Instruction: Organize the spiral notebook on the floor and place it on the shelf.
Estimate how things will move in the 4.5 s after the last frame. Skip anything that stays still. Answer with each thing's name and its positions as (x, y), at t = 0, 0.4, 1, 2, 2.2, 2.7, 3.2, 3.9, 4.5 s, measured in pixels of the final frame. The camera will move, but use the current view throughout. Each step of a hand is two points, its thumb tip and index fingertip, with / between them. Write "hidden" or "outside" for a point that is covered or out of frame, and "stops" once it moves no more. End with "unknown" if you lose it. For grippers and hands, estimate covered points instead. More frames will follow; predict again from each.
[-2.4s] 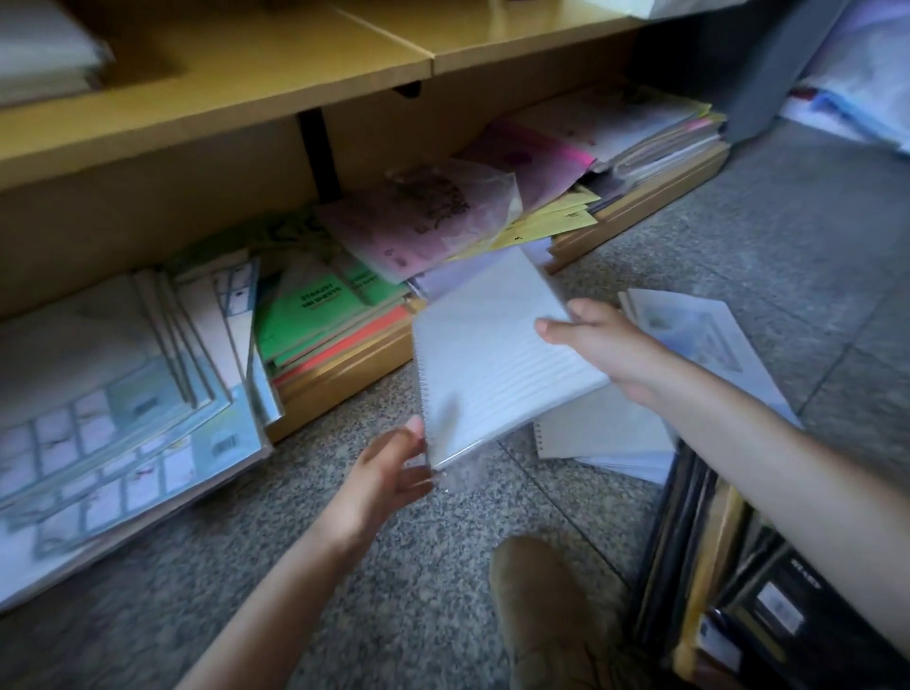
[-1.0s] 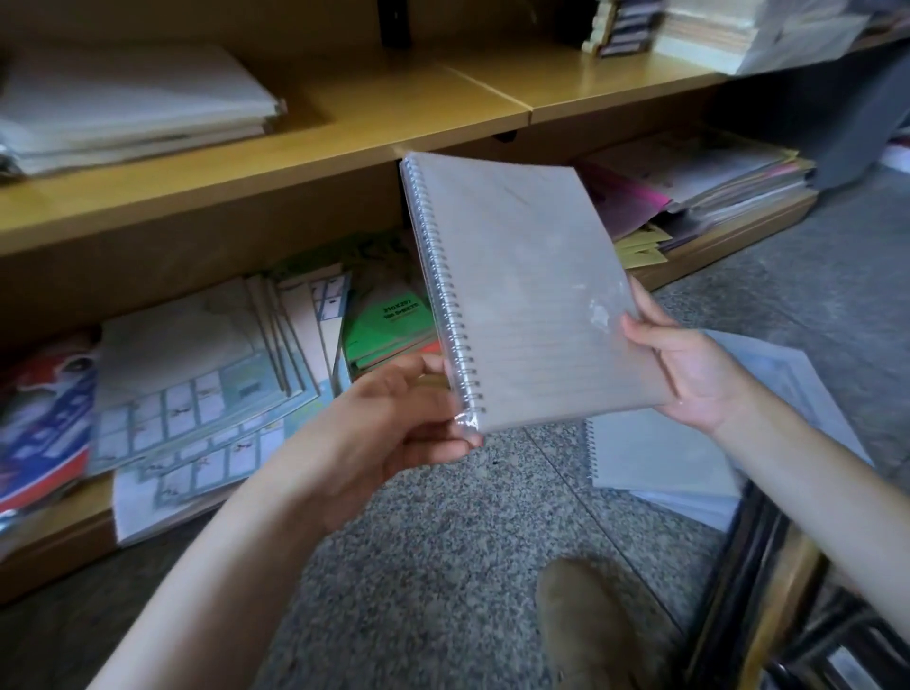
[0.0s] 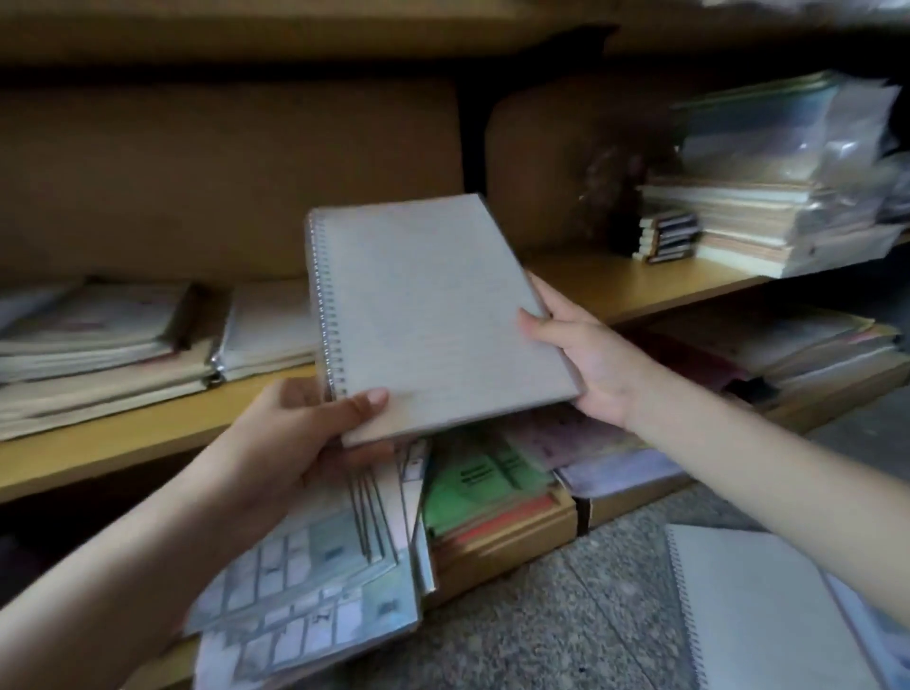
translucent white spiral notebook: (434, 316) (315, 342) (317, 320) (334, 311) stops
translucent white spiral notebook: (768, 615) (768, 615) (768, 615) (768, 615) (768, 615) (776, 636) (776, 624) (640, 631) (624, 630)
left hand: (385, 399)/(395, 399) (248, 360)/(266, 378) (265, 346)/(261, 324) (272, 382)/(252, 350) (351, 453)/(349, 417) (555, 612)/(543, 607) (626, 654)/(619, 659) (597, 687)/(584, 634) (509, 665)/(570, 645)
right hand: (511, 318)/(498, 269) (403, 324)/(405, 313) (388, 406)/(350, 348) (390, 435)/(357, 370) (432, 464)/(396, 429) outside/(887, 677) (803, 634)/(842, 645) (680, 646)/(656, 611) (732, 539)/(641, 564)

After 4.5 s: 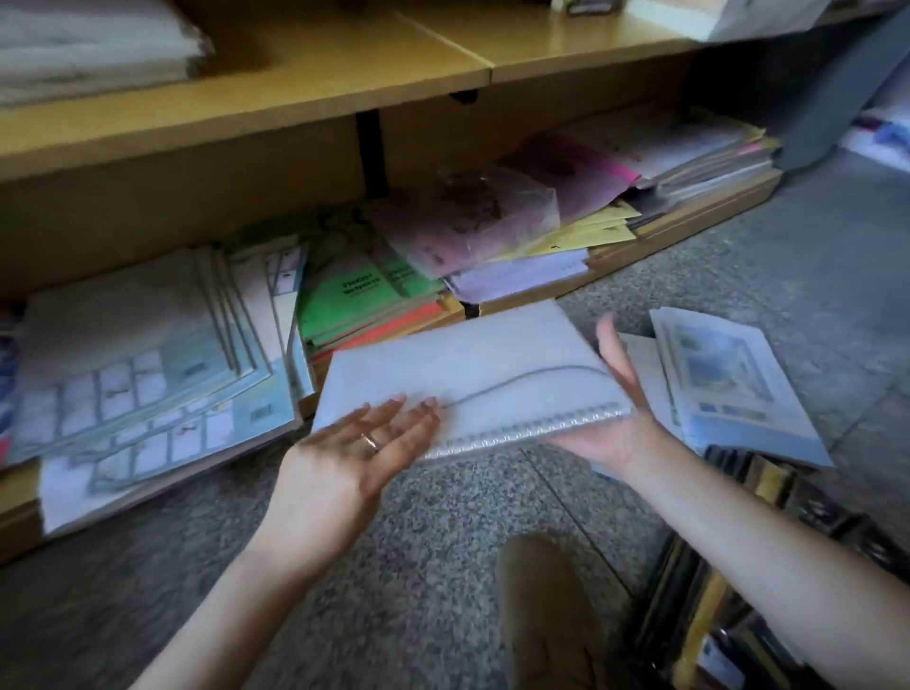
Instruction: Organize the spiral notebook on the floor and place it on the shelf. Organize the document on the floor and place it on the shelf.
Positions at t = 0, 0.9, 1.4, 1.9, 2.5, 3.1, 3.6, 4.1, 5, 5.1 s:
translucent white spiral notebook: (469, 381) (386, 166) outside outside outside outside stops
blue notebook with seaside picture: (732, 381) (732, 381) (732, 381) (732, 381) (732, 381) (732, 381) (732, 381) (741, 379) (671, 373) (664, 373)
white notebook with bamboo picture: (647, 377) (647, 377) (647, 377) (647, 377) (647, 377) (647, 377) (647, 377) (674, 407) (651, 443) (649, 450)
left hand: (367, 436)/(432, 414) (276, 259)/(290, 233) outside outside outside (354, 203)/(347, 174) (591, 458)/(586, 439) (634, 443)/(601, 432) (639, 421)/(602, 425) (637, 430)/(601, 435)
right hand: (595, 312)/(509, 340) (487, 381)/(428, 344) (138, 13)/(133, 26) (123, 20)/outside (142, 14)/outside (380, 201)/(364, 130) (714, 391)/(747, 371) (738, 408)/(766, 423) (663, 420)/(698, 399) (657, 419)/(685, 402)

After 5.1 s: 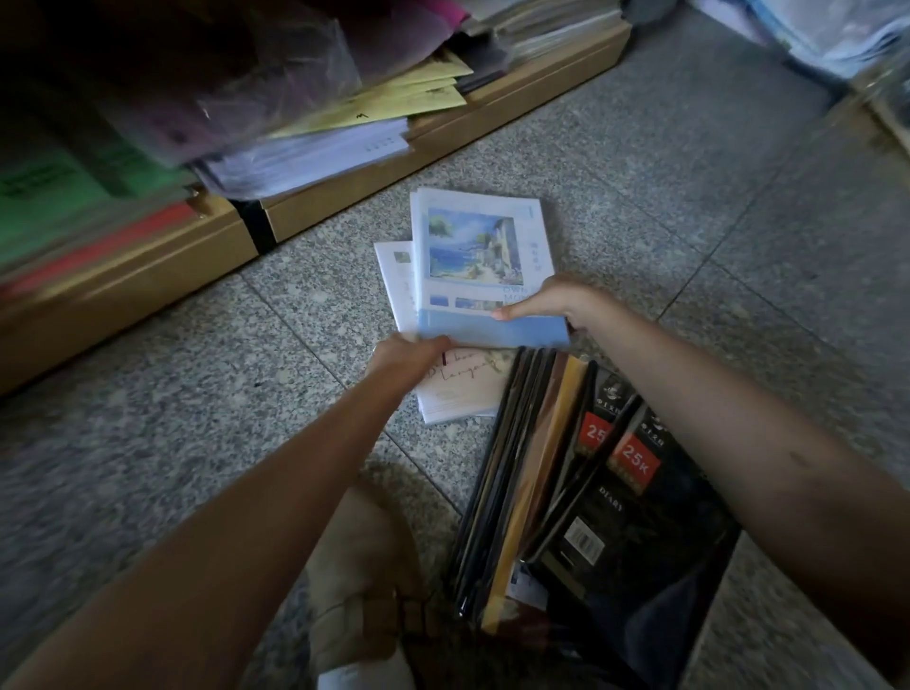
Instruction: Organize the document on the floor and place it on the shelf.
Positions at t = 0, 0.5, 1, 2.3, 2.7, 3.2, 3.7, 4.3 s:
blue notebook with seaside picture: (483, 266) (376, 285) (362, 289) (15, 469) (42, 454) outside hidden hidden
white notebook with bamboo picture: (455, 363) (384, 387) (352, 394) outside stops
left hand: (460, 337)/(431, 346) (377, 349)/(362, 368) (354, 349)/(328, 342) (111, 555)/outside (13, 560)/outside outside unknown
right hand: (482, 320)/(524, 295) (407, 333)/(453, 298) (422, 315)/(422, 312) (193, 447)/(243, 398) (218, 442)/(238, 396) (180, 442)/(218, 395) unknown

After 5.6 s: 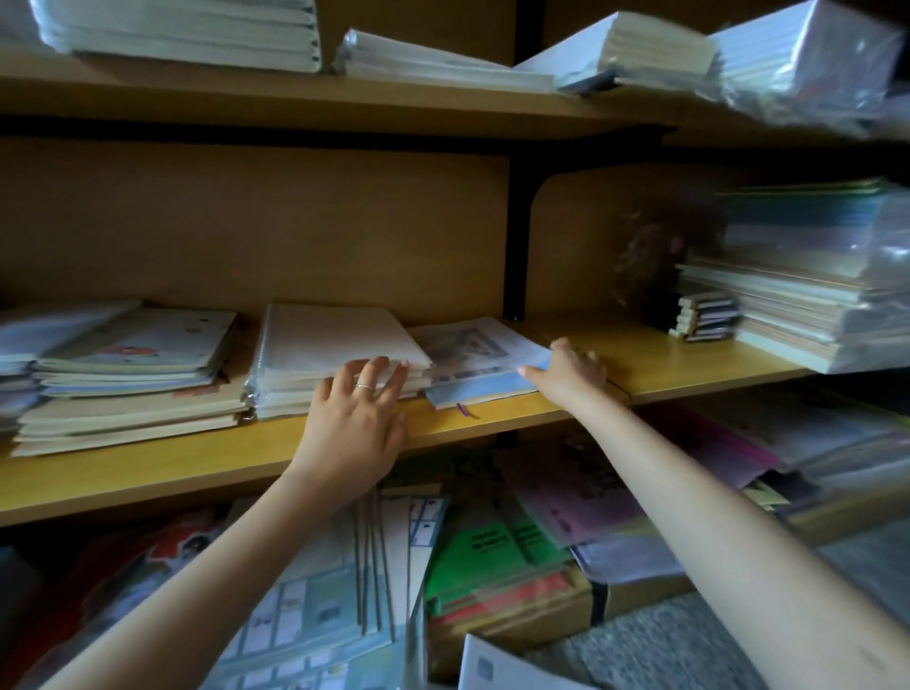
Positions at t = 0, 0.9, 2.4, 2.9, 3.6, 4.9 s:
blue notebook with seaside picture: (476, 357) (489, 374) (489, 374) (489, 374) (489, 374) hidden
white notebook with bamboo picture: outside outside outside (549, 487) (528, 392) (482, 355)
left hand: (401, 412)/(394, 376) outside outside (491, 519)/(497, 478) (499, 449)/(499, 411) (451, 396)/(434, 372)
right hand: (521, 362)/(556, 345) (482, 579)/(466, 537) outside (650, 624)/(615, 574) (612, 413)/(607, 400) (522, 401)/(508, 363)

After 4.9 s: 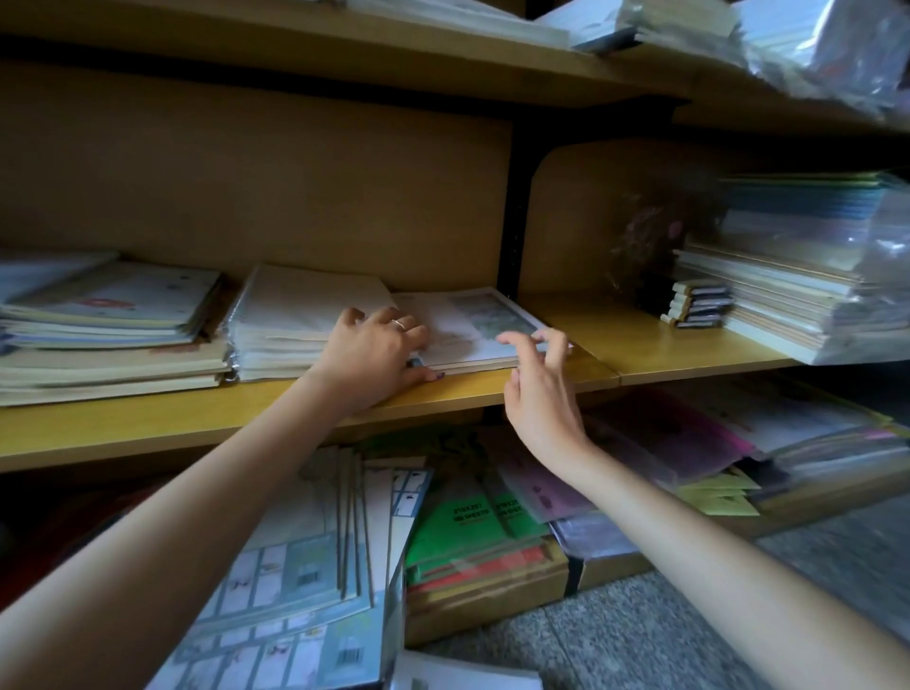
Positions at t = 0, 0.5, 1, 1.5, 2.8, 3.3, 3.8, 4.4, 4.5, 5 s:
white notebook with bamboo picture: (466, 674) (466, 674) (466, 674) (466, 674) (552, 592) (528, 358) (514, 339) (494, 320) (490, 316) (482, 310)
left hand: (442, 367)/(426, 342) (441, 371)/(419, 338) (463, 441)/(460, 410) outside (447, 592)/(459, 529) (407, 366)/(440, 344) (501, 383)/(469, 344) (434, 376)/(459, 366) (441, 371)/(458, 356) (448, 368)/(447, 342)
right hand: (514, 375)/(502, 336) (491, 374)/(482, 344) (497, 439)/(494, 401) outside (656, 647)/(644, 587) (653, 433)/(658, 357) (583, 390)/(610, 347) (501, 397)/(499, 371) (494, 397)/(500, 355) (494, 402)/(504, 332)

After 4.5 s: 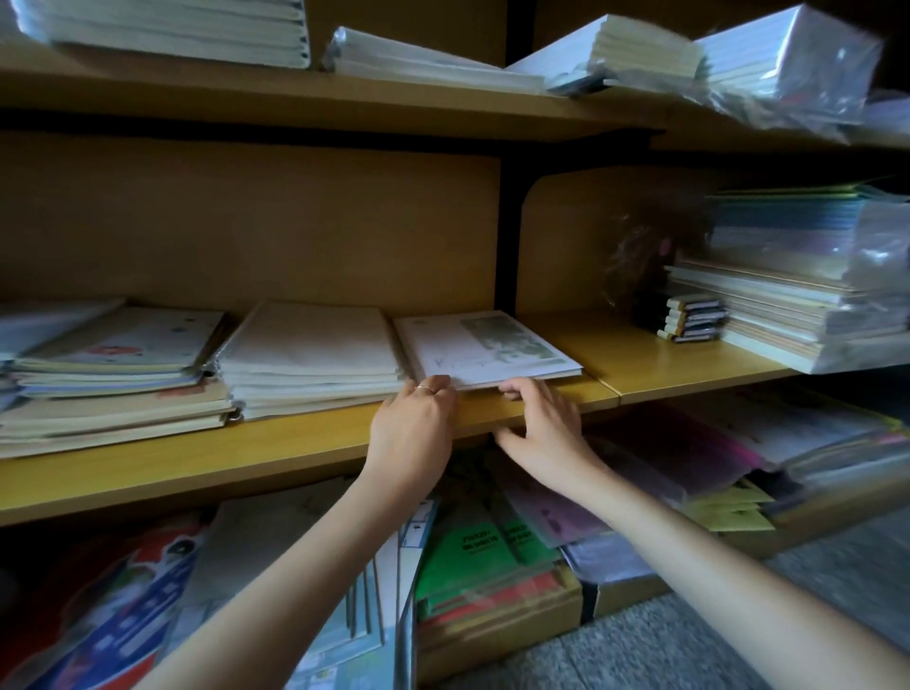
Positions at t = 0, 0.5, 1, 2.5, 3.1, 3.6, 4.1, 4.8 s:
white notebook with bamboo picture: (483, 347) (476, 341) (473, 374) (473, 374) (473, 374) (473, 374) (473, 374) hidden
white notebook with blue stripe: outside outside outside outside (504, 607) (511, 435) (499, 376) (467, 342)
left hand: (440, 401)/(456, 385) (447, 398)/(445, 371) (446, 585)/(473, 542) outside (441, 596)/(445, 548) (463, 413)/(459, 382) (499, 436)/(492, 399) (469, 411)/(456, 360)
right hand: (493, 425)/(498, 382) (494, 430)/(501, 359) (514, 602)/(501, 560) outside outside (616, 505)/(604, 492) (597, 398)/(589, 387) (492, 407)/(484, 358)

